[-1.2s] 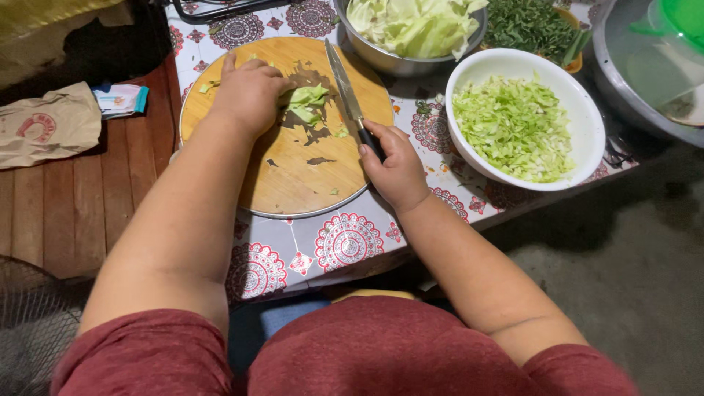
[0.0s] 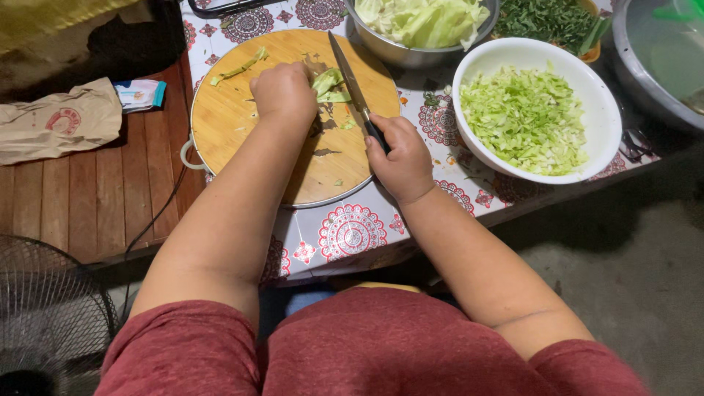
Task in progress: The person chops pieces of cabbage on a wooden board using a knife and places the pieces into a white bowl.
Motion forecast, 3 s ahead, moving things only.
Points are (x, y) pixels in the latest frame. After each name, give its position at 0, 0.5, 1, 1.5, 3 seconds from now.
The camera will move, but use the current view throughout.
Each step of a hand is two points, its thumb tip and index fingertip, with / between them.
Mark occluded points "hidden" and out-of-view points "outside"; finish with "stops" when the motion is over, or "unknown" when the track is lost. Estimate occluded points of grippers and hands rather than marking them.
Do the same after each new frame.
black-handled kitchen knife: (355, 93) (359, 96) (359, 99) (360, 99) (360, 151)
green cabbage leaf piece: (323, 82) (288, 75) (272, 119) (288, 118) (341, 158)
left hand: (306, 89)/(307, 82) (280, 75)/(270, 76) (267, 102)/(266, 102) (267, 112)/(262, 110) (326, 162)/(334, 153)
right hand: (369, 140)/(372, 116) (370, 142)/(374, 118) (371, 143)/(375, 121) (370, 143)/(373, 120) (378, 196)/(377, 169)

